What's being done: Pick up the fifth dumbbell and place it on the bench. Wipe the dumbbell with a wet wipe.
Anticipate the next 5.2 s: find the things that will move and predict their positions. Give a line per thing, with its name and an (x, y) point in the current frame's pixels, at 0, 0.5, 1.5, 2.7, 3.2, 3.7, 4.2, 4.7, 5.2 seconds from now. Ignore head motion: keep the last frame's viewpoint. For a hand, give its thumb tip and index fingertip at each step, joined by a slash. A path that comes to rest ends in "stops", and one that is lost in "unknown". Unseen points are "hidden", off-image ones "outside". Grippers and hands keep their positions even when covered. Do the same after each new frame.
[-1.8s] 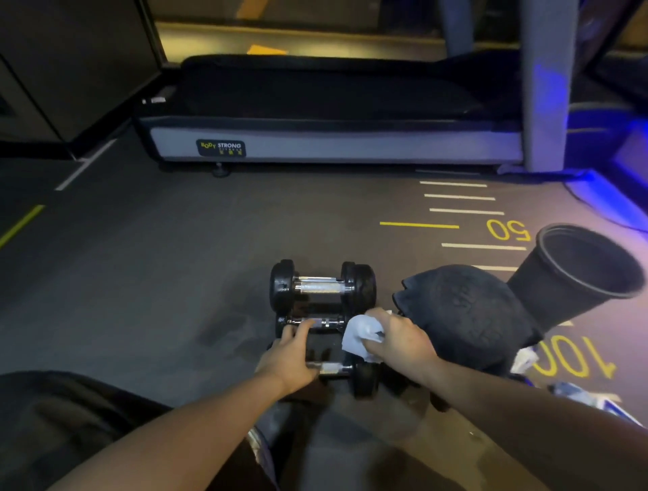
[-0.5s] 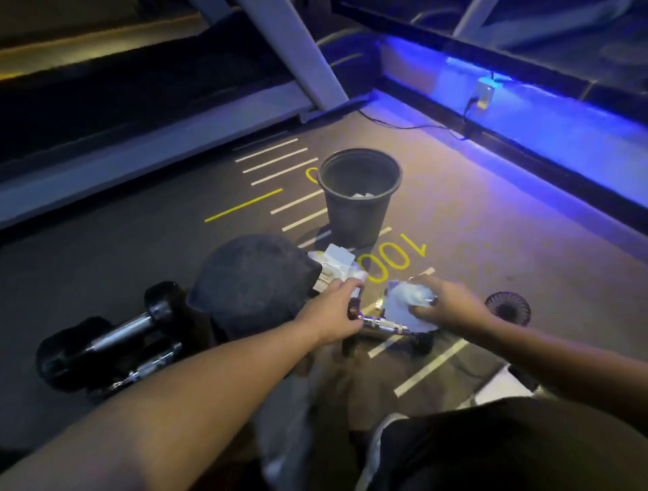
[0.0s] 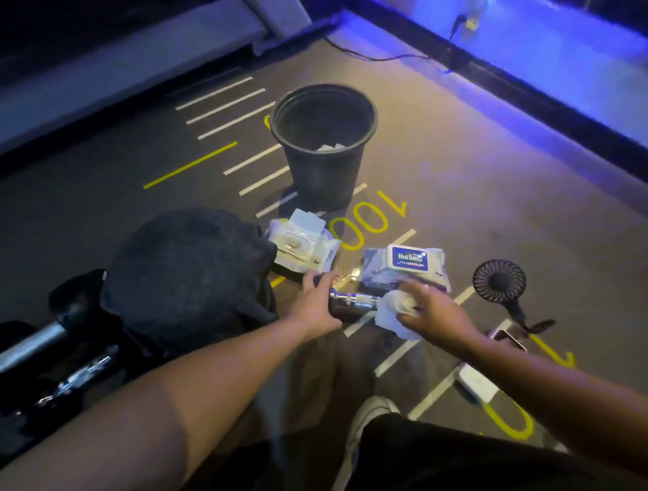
small black dumbbell with chrome handle: (362, 302) (362, 300) (364, 311) (102, 214) (124, 240) (129, 242) (124, 238) (106, 225) (82, 227)
white wet wipe: (397, 313) (396, 310) (400, 320) (174, 206) (183, 233) (192, 234) (189, 233) (179, 233) (166, 244)
left hand: (338, 326)/(338, 275) (338, 319)/(332, 267) (327, 325)/(337, 280) (50, 262)/(24, 162) (87, 274)/(62, 193) (76, 317)/(60, 195) (79, 298)/(78, 196) (66, 269)/(22, 158) (9, 266)/outside
right hand: (402, 315)/(395, 291) (397, 312)/(395, 282) (405, 321)/(399, 292) (183, 203)/(151, 151) (185, 236)/(165, 191) (191, 235)/(178, 190) (191, 233)/(174, 190) (192, 236)/(160, 193) (159, 242)/(161, 192)

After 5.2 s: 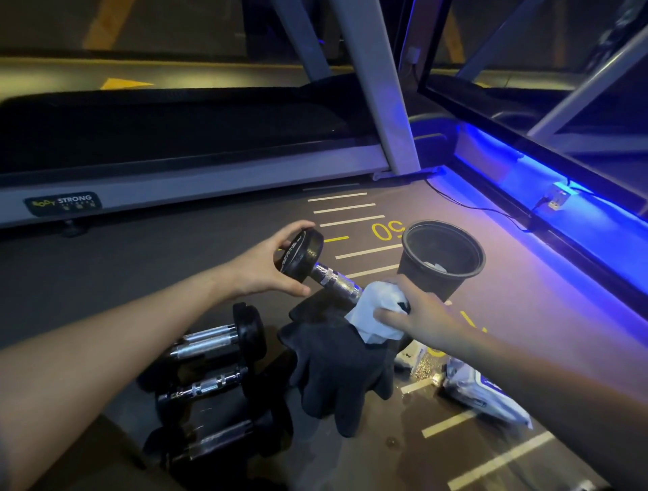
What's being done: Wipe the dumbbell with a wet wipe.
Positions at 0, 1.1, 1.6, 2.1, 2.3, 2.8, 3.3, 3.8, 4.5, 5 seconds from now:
small black dumbbell with chrome handle: (342, 286) (347, 290) (342, 288) (338, 289) (338, 289) (333, 290) (337, 290) (345, 283) (345, 291) (351, 297)
white wet wipe: (376, 311) (385, 314) (363, 300) (333, 280) (331, 281) (324, 296) (324, 288) (326, 295) (330, 305) (342, 305)
left hand: (308, 297)/(317, 228) (309, 299)/(320, 230) (308, 300)/(319, 232) (308, 305)/(316, 233) (304, 303)/(316, 234) (304, 304)/(313, 234) (304, 301)/(315, 232) (305, 301)/(317, 235) (317, 305)/(327, 232) (321, 314)/(337, 234)
right hand: (377, 309)/(380, 278) (384, 307)/(396, 283) (363, 297)/(359, 267) (330, 276)/(334, 246) (322, 274)/(330, 243) (312, 285)/(317, 262) (306, 277)/(312, 261) (315, 285)/(321, 261) (317, 280)/(328, 281) (321, 289)/(330, 282)

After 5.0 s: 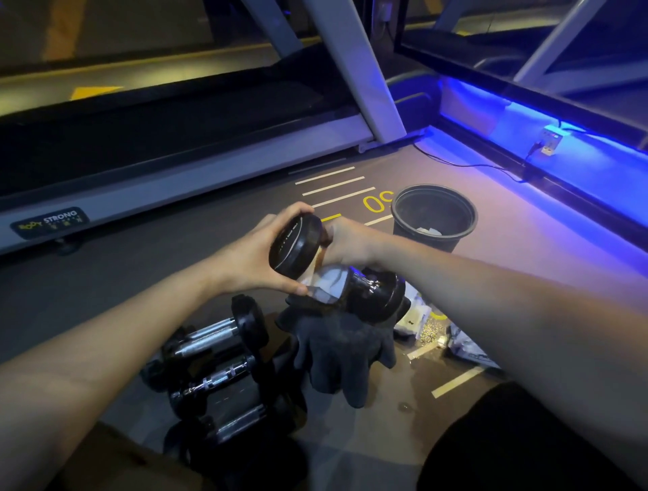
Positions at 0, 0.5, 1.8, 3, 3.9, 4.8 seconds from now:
white wet wipe: (329, 282) (325, 284) (329, 284) (340, 273) (328, 261) (343, 275)
left hand: (306, 295)/(312, 212) (311, 287)/(314, 207) (304, 281)/(315, 206) (307, 286)/(317, 210) (302, 281)/(314, 210) (314, 285)/(321, 209)
right hand: (305, 270)/(315, 262) (307, 264)/(323, 263) (314, 269)/(330, 261) (350, 287)/(358, 278) (312, 277)/(318, 248) (331, 282)/(334, 276)

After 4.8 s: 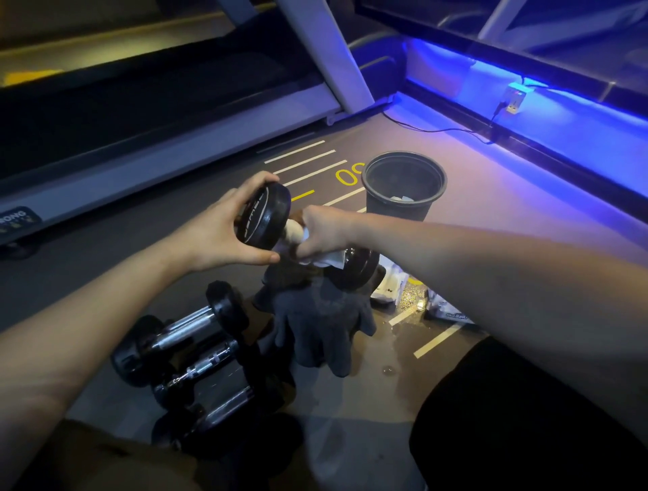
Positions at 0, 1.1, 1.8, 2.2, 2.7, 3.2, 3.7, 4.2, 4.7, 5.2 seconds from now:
white wet wipe: (312, 248) (311, 247) (320, 258) (328, 254) (335, 264) (346, 259) (339, 264) (345, 266) (334, 261) (342, 264)
right hand: (300, 256)/(304, 249) (317, 260)/(321, 246) (292, 249)/(306, 239) (326, 274)/(335, 246) (302, 248)/(320, 241) (340, 256)/(336, 249) (328, 265)/(340, 246) (332, 273)/(341, 250) (321, 268)/(335, 229) (331, 271)/(335, 256)

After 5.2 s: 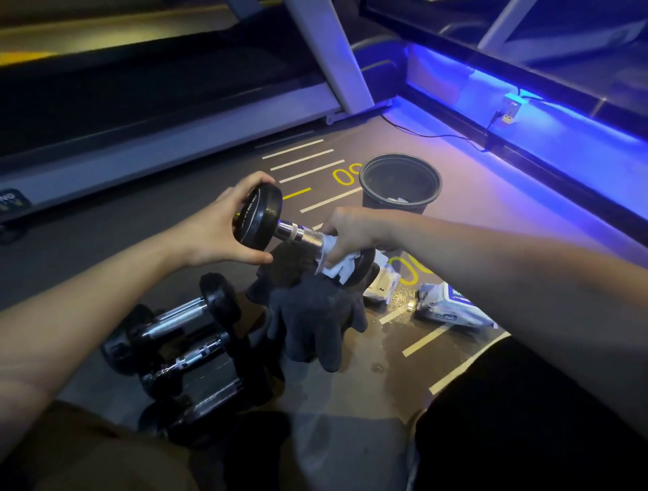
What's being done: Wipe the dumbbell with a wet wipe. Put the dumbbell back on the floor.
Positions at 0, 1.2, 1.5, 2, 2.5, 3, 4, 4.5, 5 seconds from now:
small black dumbbell with chrome handle: (307, 238) (301, 241) (293, 244) (269, 256) (161, 279) (169, 360) (188, 369) stops
white wet wipe: (337, 259) (340, 247) (335, 247) (315, 248) (217, 259) (203, 333) (213, 345) (199, 346) (192, 349)
left hand: (272, 261)/(276, 183) (265, 268)/(265, 193) (257, 276)/(255, 200) (238, 298)/(228, 226) (124, 341)/(96, 258) (139, 421)/(110, 352) (157, 412)/(129, 359) (137, 417)/(116, 365) (146, 385)/(132, 335)
right hand: (326, 266)/(331, 251) (342, 253)/(358, 224) (331, 258)/(339, 224) (317, 251)/(321, 228) (221, 263)/(220, 232) (209, 340)/(203, 302) (216, 335)/(219, 320) (216, 305)/(219, 316) (201, 311)/(204, 317)

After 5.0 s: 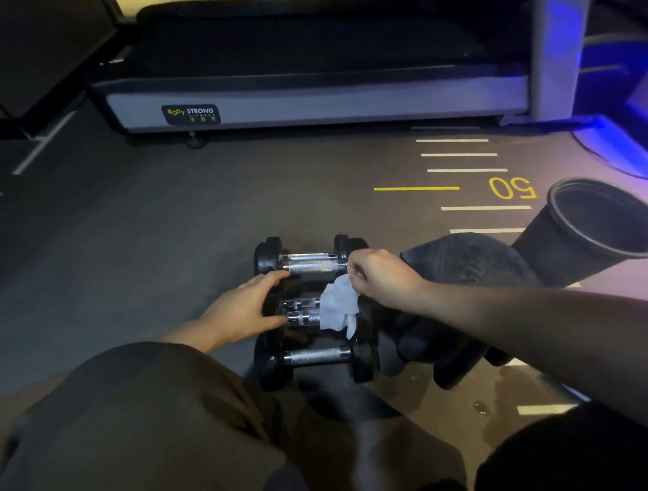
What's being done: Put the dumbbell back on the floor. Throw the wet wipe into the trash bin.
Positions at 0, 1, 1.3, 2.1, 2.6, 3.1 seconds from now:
white wet wipe: (339, 305) (326, 299) (316, 255) (524, 248) (633, 251) (631, 218)
left hand: (287, 316)/(289, 267) (283, 321)/(287, 274) (279, 315)/(281, 268) (443, 238)/(462, 178) (565, 228)/(587, 174) (579, 205)/(593, 165)
right hand: (358, 273)/(360, 281) (350, 282)/(348, 287) (331, 243)/(340, 251) (547, 252)/(538, 237) outside outside

